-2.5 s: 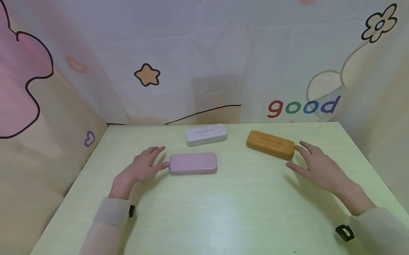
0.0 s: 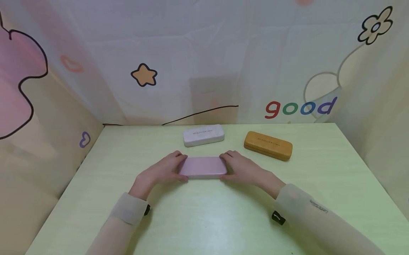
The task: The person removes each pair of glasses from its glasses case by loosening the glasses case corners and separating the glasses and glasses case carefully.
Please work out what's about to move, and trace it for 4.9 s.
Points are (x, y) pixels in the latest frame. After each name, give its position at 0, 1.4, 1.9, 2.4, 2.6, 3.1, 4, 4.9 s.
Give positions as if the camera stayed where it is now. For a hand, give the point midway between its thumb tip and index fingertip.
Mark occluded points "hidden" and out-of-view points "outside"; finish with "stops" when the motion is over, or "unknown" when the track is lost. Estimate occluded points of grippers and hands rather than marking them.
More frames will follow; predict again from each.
pink glasses case: (203, 167) (221, 174) (222, 178) stops
left hand: (192, 166) (208, 173) (208, 176) (206, 177) (204, 178) stops
right hand: (221, 165) (239, 171) (240, 175) (240, 177) (240, 177) (240, 178) (239, 177) (239, 172)

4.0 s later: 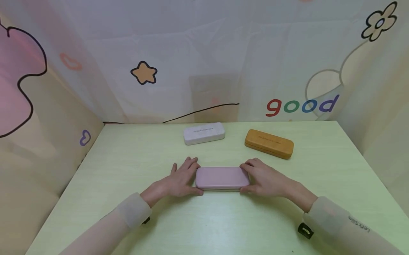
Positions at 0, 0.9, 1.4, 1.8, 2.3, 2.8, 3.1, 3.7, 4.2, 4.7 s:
pink glasses case: (222, 178) (222, 176) (222, 174) (222, 171) (222, 170) (222, 169) (222, 169) (220, 169) stops
right hand: (240, 176) (240, 171) (240, 167) (241, 162) (241, 155) (235, 154) (231, 159) (225, 171) (223, 173) (222, 173)

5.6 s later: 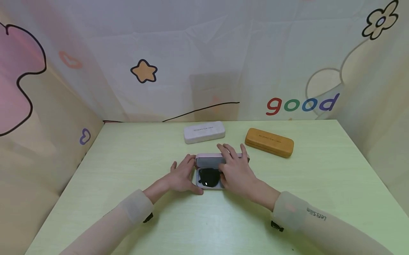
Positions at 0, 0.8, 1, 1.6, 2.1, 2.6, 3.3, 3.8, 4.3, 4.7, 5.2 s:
black sunglasses: (218, 176) (218, 176) (218, 181) (207, 201) (191, 210) (181, 212) (172, 212) (173, 212) (179, 212) stops
right hand: (223, 171) (223, 171) (223, 175) (213, 191) (201, 199) (193, 203) (186, 203) (184, 202) (197, 187) (214, 166) (234, 147)

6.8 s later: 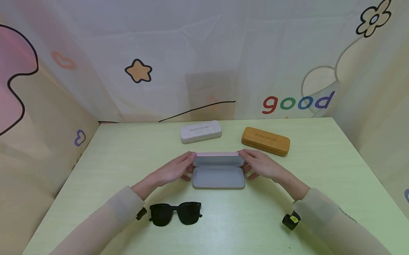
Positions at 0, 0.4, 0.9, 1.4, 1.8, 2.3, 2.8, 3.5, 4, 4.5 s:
pink glasses case: (219, 171) (219, 171) (219, 173) (218, 174) (218, 175) (218, 175) (218, 176) (221, 177) (214, 175) (196, 173)
left hand: (201, 154) (201, 156) (201, 159) (202, 162) (202, 165) (202, 168) (202, 173) (209, 174) (205, 172) (188, 170)
right hand: (238, 153) (238, 155) (238, 157) (237, 160) (237, 163) (238, 166) (237, 172) (236, 176) (227, 174) (210, 172)

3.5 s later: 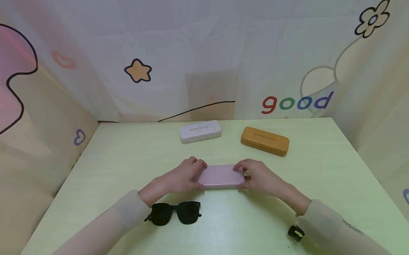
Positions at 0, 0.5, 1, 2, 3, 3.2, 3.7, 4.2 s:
pink glasses case: (220, 176) (214, 174) (197, 173) (162, 172) (157, 168) stops
left hand: (208, 174) (204, 172) (187, 169) (153, 168) (164, 151) (174, 144) (188, 136) (190, 136)
right hand: (235, 176) (226, 174) (209, 172) (177, 169) (195, 148) (204, 140) (216, 132) (216, 133)

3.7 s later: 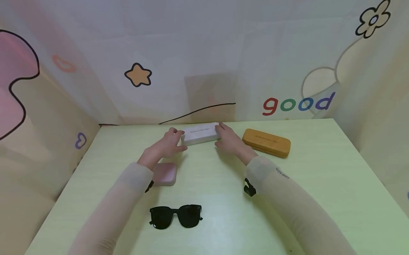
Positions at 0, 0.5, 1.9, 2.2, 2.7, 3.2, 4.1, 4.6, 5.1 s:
white glasses case: (201, 134) (201, 134) (210, 147) (212, 151) (216, 159) (218, 165) (220, 169) stops
left hand: (189, 138) (191, 139) (198, 149) (200, 152) (202, 160) (204, 166) stops
right hand: (217, 134) (217, 135) (228, 147) (230, 151) (234, 160) (236, 165) stops

